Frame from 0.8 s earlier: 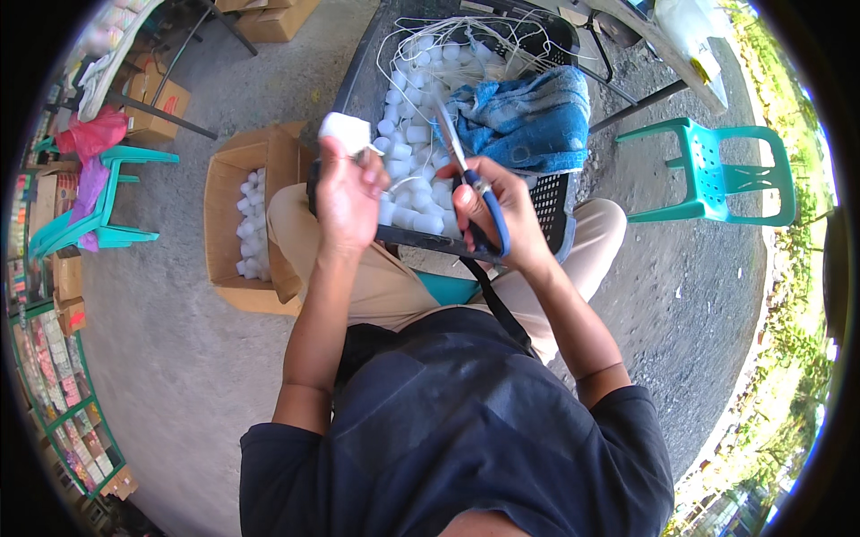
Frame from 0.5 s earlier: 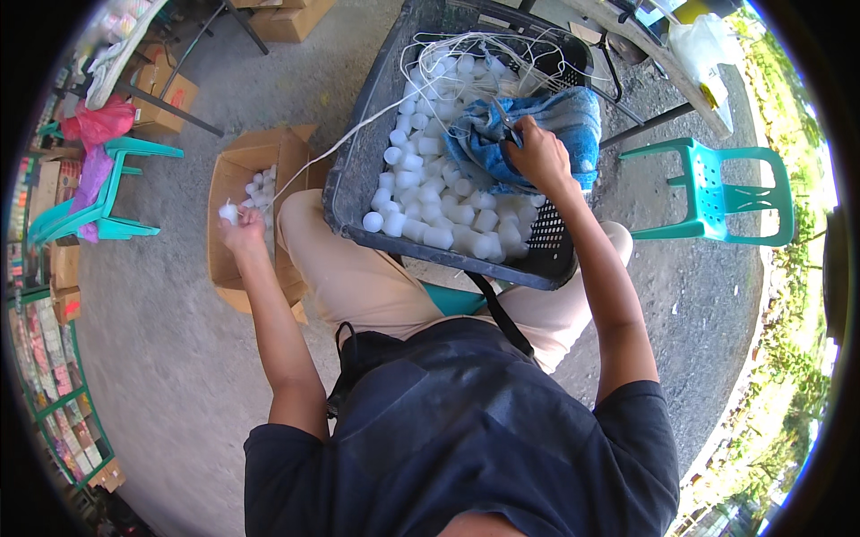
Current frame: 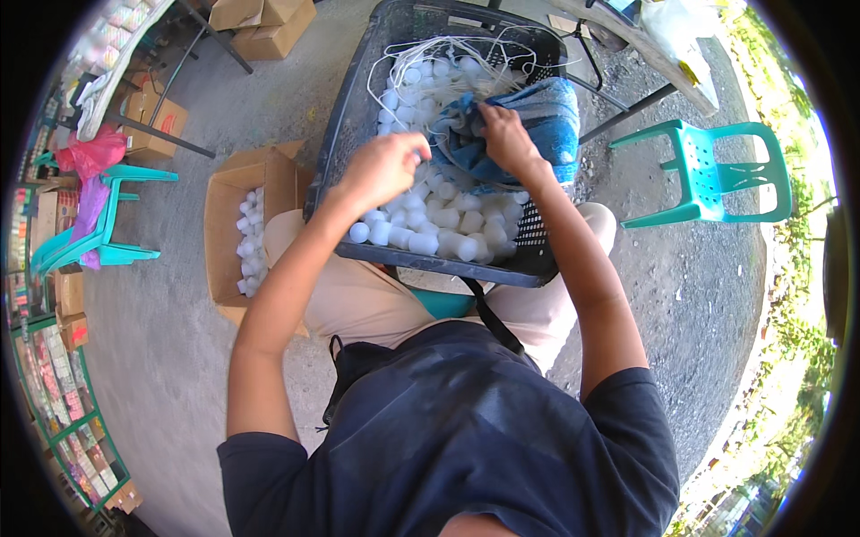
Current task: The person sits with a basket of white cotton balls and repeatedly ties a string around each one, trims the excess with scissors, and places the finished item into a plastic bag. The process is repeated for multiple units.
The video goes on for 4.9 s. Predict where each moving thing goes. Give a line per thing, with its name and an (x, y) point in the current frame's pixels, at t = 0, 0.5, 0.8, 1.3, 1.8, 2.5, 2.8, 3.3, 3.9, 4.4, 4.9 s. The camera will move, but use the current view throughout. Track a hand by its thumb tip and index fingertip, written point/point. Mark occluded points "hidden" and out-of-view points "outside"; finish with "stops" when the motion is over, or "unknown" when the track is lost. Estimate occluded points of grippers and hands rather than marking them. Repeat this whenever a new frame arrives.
blue-handled scissors: (474, 122) (449, 136) stops
blue towel: (521, 132) (521, 132) (521, 132) (542, 139) (503, 134) (500, 141) (506, 145) (498, 154) (486, 155) (497, 146) (505, 147)
small white candle with wick: hidden hidden (414, 195) (459, 140) (491, 112) (477, 139) (472, 150) (464, 168) (458, 147) (454, 130) (464, 138)
left hand: (399, 163)/(408, 158) (409, 210)/(400, 191) (415, 206)/(401, 188) (449, 136)/(458, 142) (498, 125)/(466, 87) (461, 106)/(479, 128) (468, 106)/(473, 135) (451, 120)/(469, 148) (436, 124)/(470, 135) (433, 117)/(454, 135) (457, 120)/(469, 127)
right hand: (481, 127)/(477, 108) (572, 125)/(572, 119) (566, 169)/(544, 181) (598, 142)/(586, 128) (494, 128)/(480, 111) (475, 151)/(474, 125) (479, 148)/(481, 124) (481, 164)/(480, 141) (469, 178)/(466, 146) (486, 145)/(483, 130) (519, 147)/(516, 136)

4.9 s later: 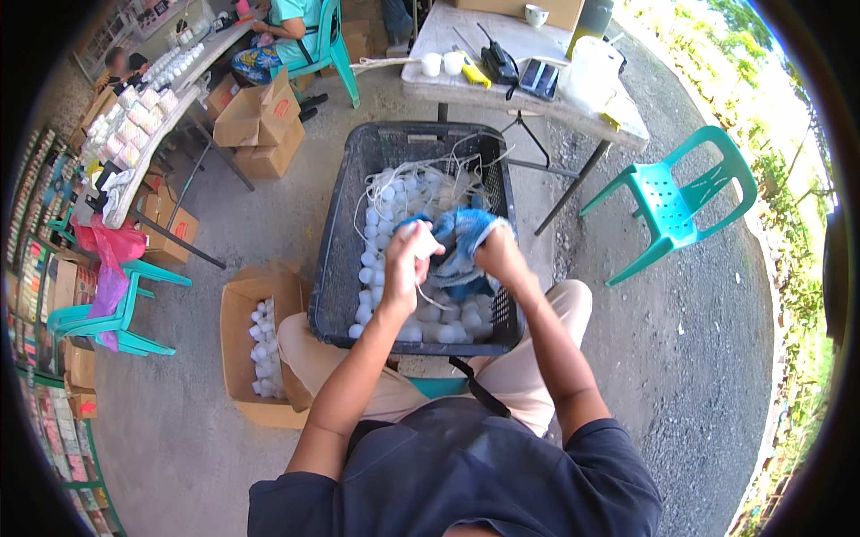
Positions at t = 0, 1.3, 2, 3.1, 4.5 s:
small white candle with wick: (426, 243) (385, 272) (383, 279) (407, 293) (404, 300)
left hand: (417, 230)/(430, 233) (407, 292)/(380, 253) (405, 299)/(384, 264) (401, 295)/(405, 272) (410, 287)/(406, 289)
right hand: (474, 241)/(471, 232) (425, 270)/(424, 261) (428, 279)/(426, 270) (416, 306)/(415, 259) (420, 285)/(425, 280)

